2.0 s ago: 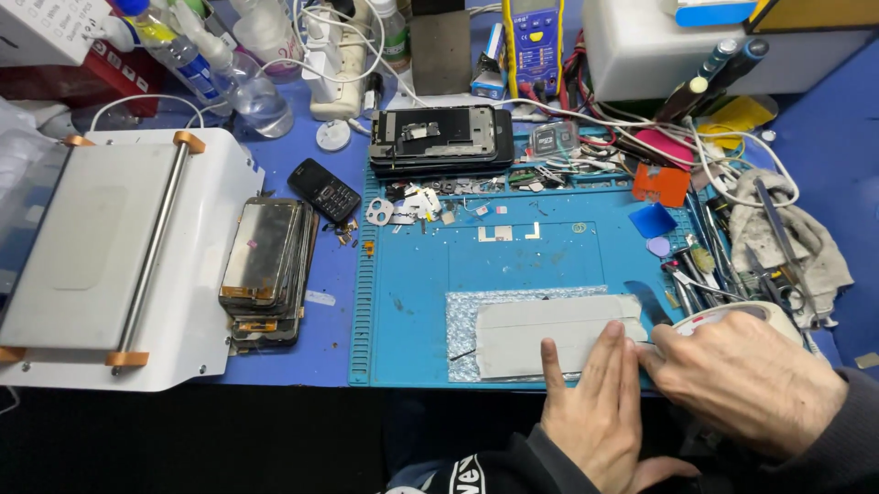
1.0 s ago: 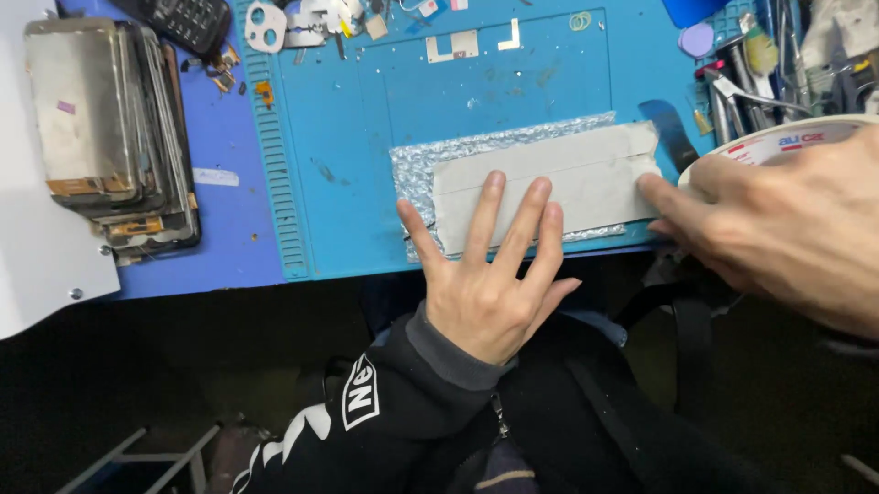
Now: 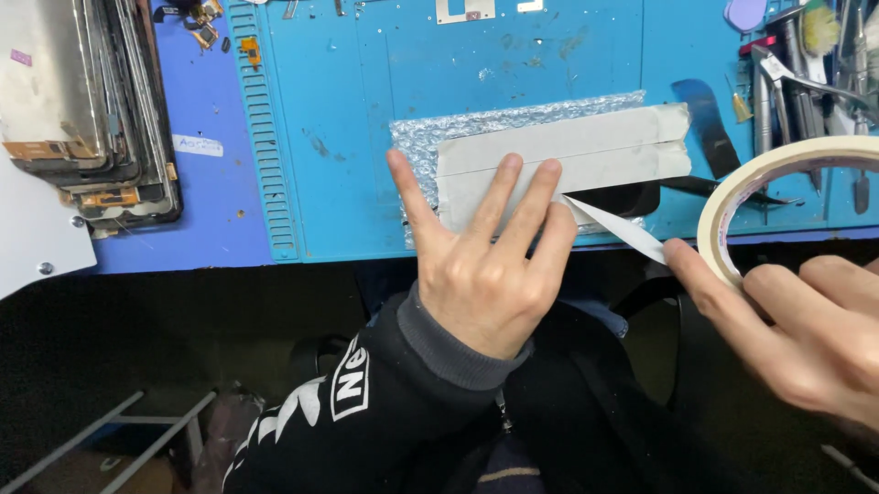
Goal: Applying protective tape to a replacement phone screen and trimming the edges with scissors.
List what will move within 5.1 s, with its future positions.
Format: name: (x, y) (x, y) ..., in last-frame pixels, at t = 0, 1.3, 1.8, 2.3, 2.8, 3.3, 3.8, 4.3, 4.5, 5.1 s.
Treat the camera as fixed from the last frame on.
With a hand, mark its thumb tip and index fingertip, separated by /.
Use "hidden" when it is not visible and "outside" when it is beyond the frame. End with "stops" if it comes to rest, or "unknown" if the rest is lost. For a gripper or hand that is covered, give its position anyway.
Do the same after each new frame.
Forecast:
roll of masking tape: (799, 217) (808, 210) (819, 188) (817, 174) (817, 175) (811, 175) (809, 171) (816, 168) (810, 162) (855, 148)
left hand: (569, 234)/(546, 209) (558, 191)/(570, 190) (545, 256)/(547, 231) (590, 288)/(570, 211) (597, 302)/(582, 209) (577, 283)/(568, 210) (625, 311)/(619, 196) (630, 309)/(641, 190) (633, 295)/(637, 192) (672, 298)/(658, 175)
right hand: (747, 293)/(670, 257) (758, 282)/(680, 237) (743, 245)/(706, 196) (736, 228)/(709, 178) (723, 237)/(698, 175) (729, 231)/(703, 179) (721, 234)/(693, 175) (725, 238)/(682, 185) (709, 235)/(685, 185) (713, 218)/(731, 210)

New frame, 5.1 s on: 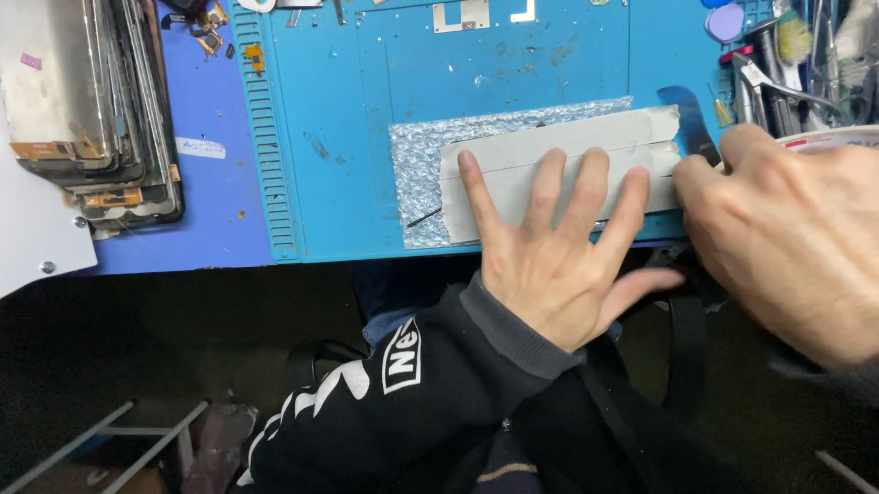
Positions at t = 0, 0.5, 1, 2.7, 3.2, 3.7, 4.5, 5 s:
tape-covered phone screen: (559, 174) (559, 174) (559, 174) (620, 137) (597, 151) (515, 233) (528, 280) (527, 286)
roll of masking tape: (824, 141) (847, 172) (813, 190) hidden hidden hidden hidden hidden
left hand: (660, 288)/(643, 168) (646, 197)/(668, 184) (647, 200)/(662, 196) (679, 206)/(683, 107) (641, 200)/(661, 118) (614, 286)/(604, 143) (504, 245)/(529, 203) (545, 241)/(551, 233)
right hand: (696, 211)/(712, 202) (725, 214)/(726, 205) (701, 250)/(701, 227) unknown

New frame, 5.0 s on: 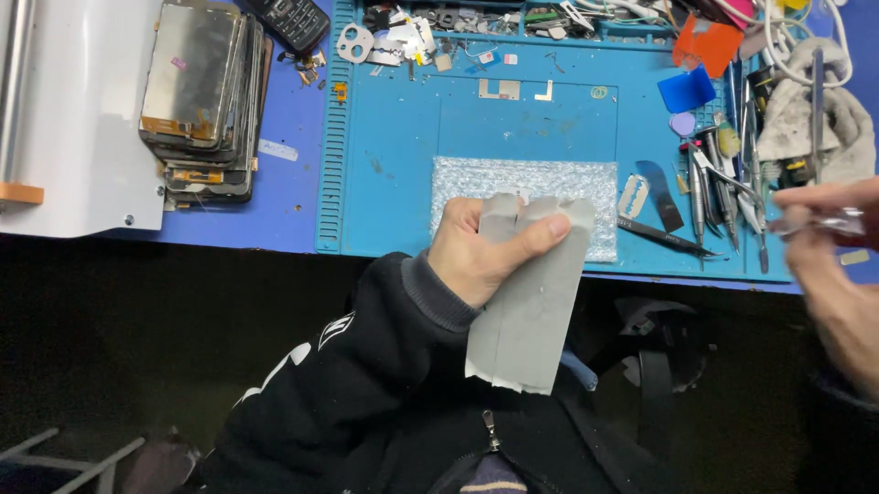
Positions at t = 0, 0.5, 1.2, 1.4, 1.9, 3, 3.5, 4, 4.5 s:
tape-covered phone screen: (530, 295) (535, 310) (540, 311) (544, 313) (547, 309) (542, 313) (542, 315) (543, 318) (543, 305)
small metal scissors: (821, 221) (666, 266) (646, 261) (639, 260) (632, 252) (645, 264) (657, 261) (646, 267) (644, 240)
left hand: (561, 233)/(562, 235) (575, 260)/(583, 239) (572, 250)/(582, 241) (571, 250)/(581, 244) (577, 253)/(582, 248) (587, 277)/(585, 260) (589, 282)/(595, 260) (594, 289)/(597, 265) (591, 272)/(592, 252)
right hand: (796, 224)/(805, 218) (660, 322)/(667, 277) (632, 310)/(649, 255) (627, 309)/(640, 248) (618, 301)/(614, 231) (652, 317)/(648, 256) (680, 314)/(658, 249) (657, 316)/(645, 253) (663, 294)/(655, 233)

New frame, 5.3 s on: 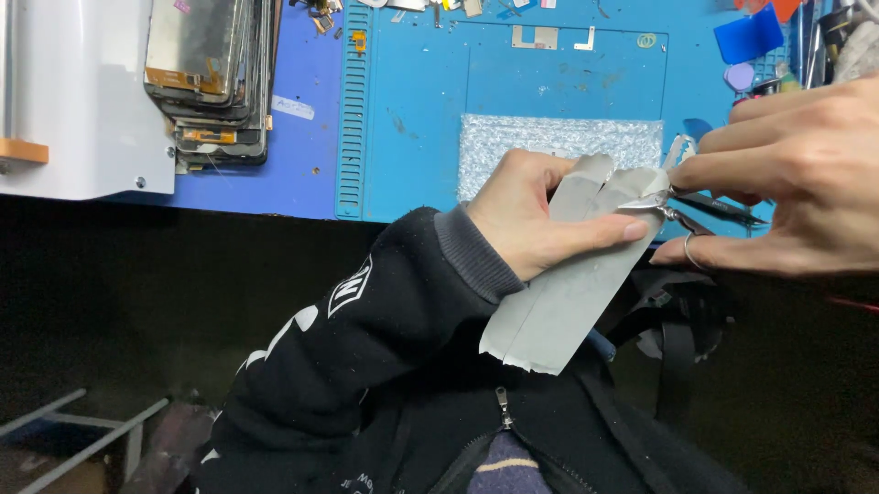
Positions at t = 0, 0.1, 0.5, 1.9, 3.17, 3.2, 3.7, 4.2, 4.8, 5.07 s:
tape-covered phone screen: (570, 268) (569, 268) (565, 271) (582, 269) (586, 278) (585, 278) (567, 304) (555, 308) stops
small metal scissors: (668, 206) (670, 203) (666, 205) (681, 195) (681, 196) (683, 197) (686, 218) (694, 230) (688, 223) (685, 227)
crumpled tape offcut: hidden hidden hidden (638, 155) (647, 164) (647, 164) (668, 191) (677, 205) (680, 191) (679, 195)
left hand: (636, 235)/(639, 211) (637, 231)/(633, 211) (639, 234)/(637, 210) (619, 231)/(620, 199) (632, 243)/(637, 209) (632, 243)/(637, 210) (632, 271)/(646, 239) (623, 282)/(632, 250) (623, 284)/(634, 233) (630, 290)/(647, 236)
right hand: (686, 257)/(684, 187) (687, 254)/(685, 189) (688, 249)/(679, 187) (681, 256)/(681, 178) (685, 252)/(684, 179) (689, 251)/(689, 179) (683, 269)/(668, 197) (699, 267)/(665, 195) (714, 266)/(711, 207) (690, 274)/(669, 204)

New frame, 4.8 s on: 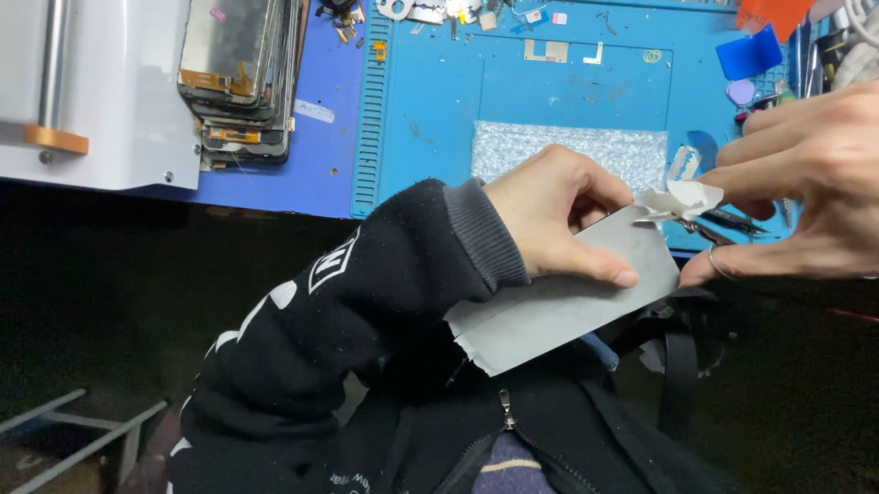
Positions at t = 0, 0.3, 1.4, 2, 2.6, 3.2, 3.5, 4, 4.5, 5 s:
tape-covered phone screen: (563, 291) (566, 292) (563, 216) (556, 194) (564, 184) stops
small metal scissors: (692, 226) (688, 228) (716, 211) (677, 214) (655, 213) (722, 173) (734, 167) (748, 166) stops
crumpled tape offcut: (684, 200) (683, 203) (717, 193) (667, 199) (665, 203) (583, 165) (619, 191) (674, 228) (637, 277) (740, 302)
left hand: (629, 284)/(640, 237) (636, 288)/(652, 240) (602, 176)/(608, 120) (576, 153)/(582, 81) (671, 209)/(683, 187) (570, 172)/(576, 146) (608, 203)/(606, 184) (643, 275)/(707, 241) (650, 326)/(678, 311) (487, 134)/(460, 138)
right hand: (718, 273)/(715, 217) (694, 280)/(674, 212) (716, 254)/(694, 180) (684, 255)/(665, 196) (664, 246)/(675, 201) (727, 198)/(753, 136) (740, 185)/(785, 137) (671, 240)/(662, 222) (637, 283)/(634, 268) (783, 306)/(760, 290)

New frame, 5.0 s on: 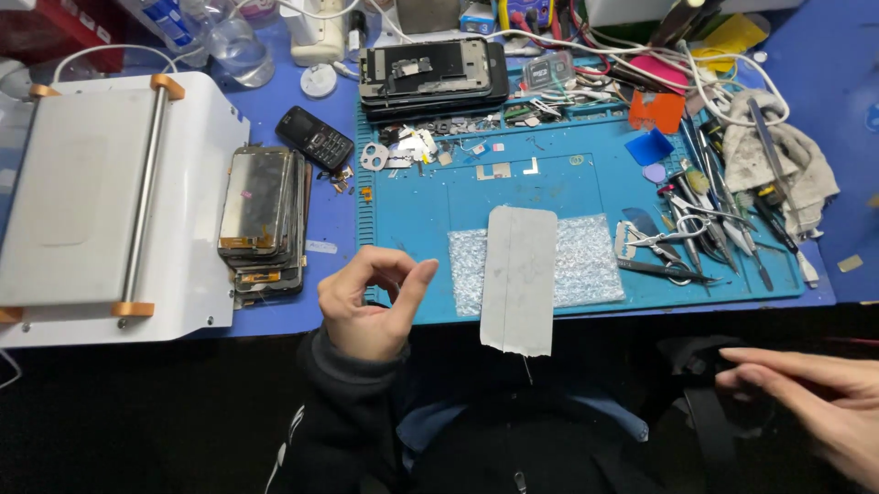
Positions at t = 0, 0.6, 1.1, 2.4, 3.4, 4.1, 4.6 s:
tape-covered phone screen: (519, 281) (519, 281) (519, 281) (528, 275) (543, 236) (595, 292) (573, 311)
left hand: (434, 266)/(415, 273) (418, 266)/(403, 276) (399, 297)/(389, 305) (558, 295)/(483, 198) (531, 247)/(449, 205) (481, 342)/(501, 256) (553, 297)/(547, 268)
right hand: (757, 363)/(734, 350) (800, 413)/(796, 417) (803, 444)/(830, 450) (645, 396)/(641, 364) (546, 401)/(542, 298) (676, 239)/(664, 225) (607, 285)/(608, 253)

